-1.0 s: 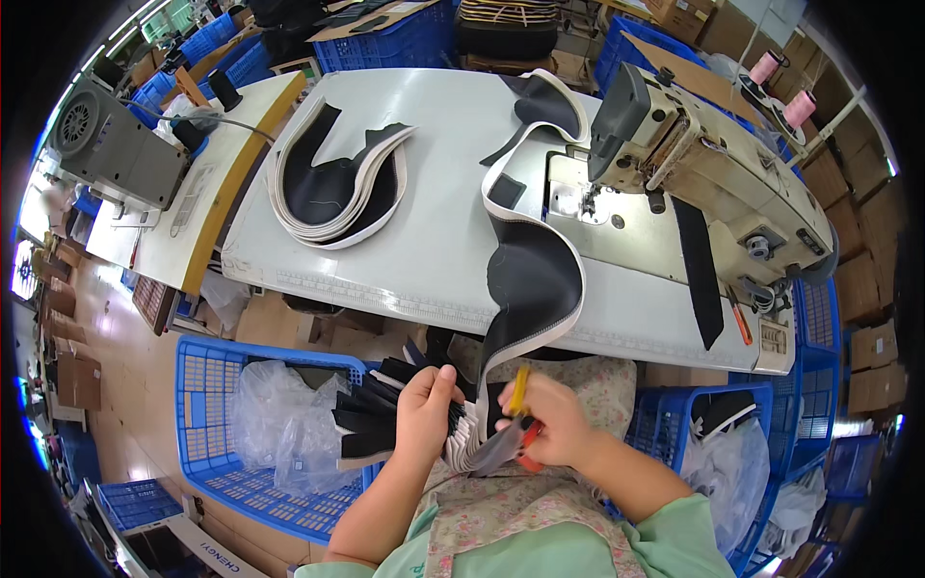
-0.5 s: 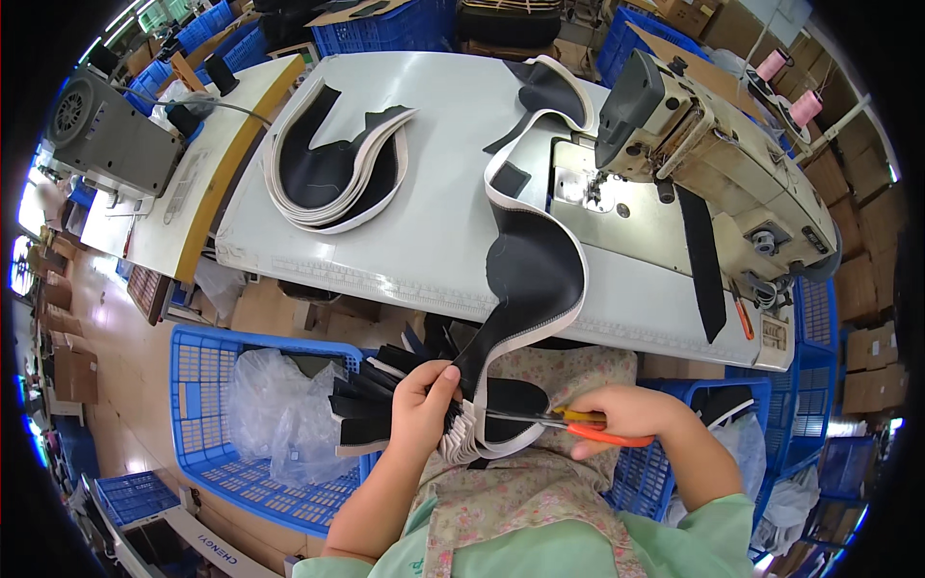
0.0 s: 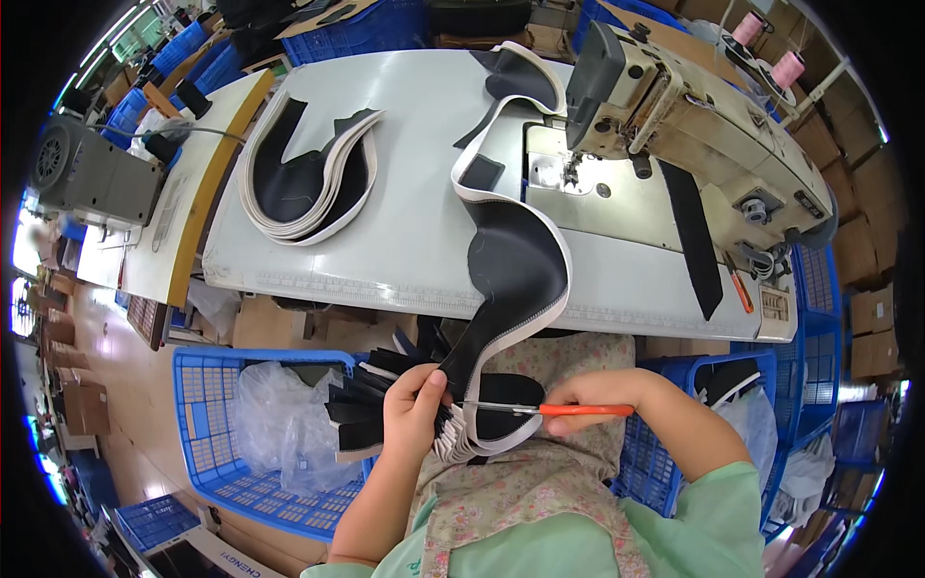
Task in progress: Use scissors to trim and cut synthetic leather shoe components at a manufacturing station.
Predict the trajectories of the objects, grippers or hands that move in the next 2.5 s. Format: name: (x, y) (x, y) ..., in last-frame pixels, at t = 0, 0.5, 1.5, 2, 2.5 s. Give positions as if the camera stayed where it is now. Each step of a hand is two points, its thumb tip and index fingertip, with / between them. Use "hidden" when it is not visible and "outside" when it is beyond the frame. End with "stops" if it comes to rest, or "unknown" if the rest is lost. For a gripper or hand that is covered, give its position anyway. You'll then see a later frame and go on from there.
scissors with orange and yellow handles: (546, 410) (600, 368) (510, 252) (516, 269) (505, 266)
bundle of black leather pieces with white edging: (428, 412) (429, 409) (285, 456) (262, 168) (265, 155)
stitched chain of black leather pieces: (517, 263) (511, 272) (489, 310) stops
left hand: (441, 374)/(452, 375) (438, 393)/(445, 403) (136, 432)/(177, 453) (346, 105)/(337, 121) (404, 88)/(383, 105)
right hand: (550, 435)/(554, 427) (603, 405)/(627, 374) (522, 271)/(531, 249) (520, 289)/(534, 268) (500, 287)/(509, 262)

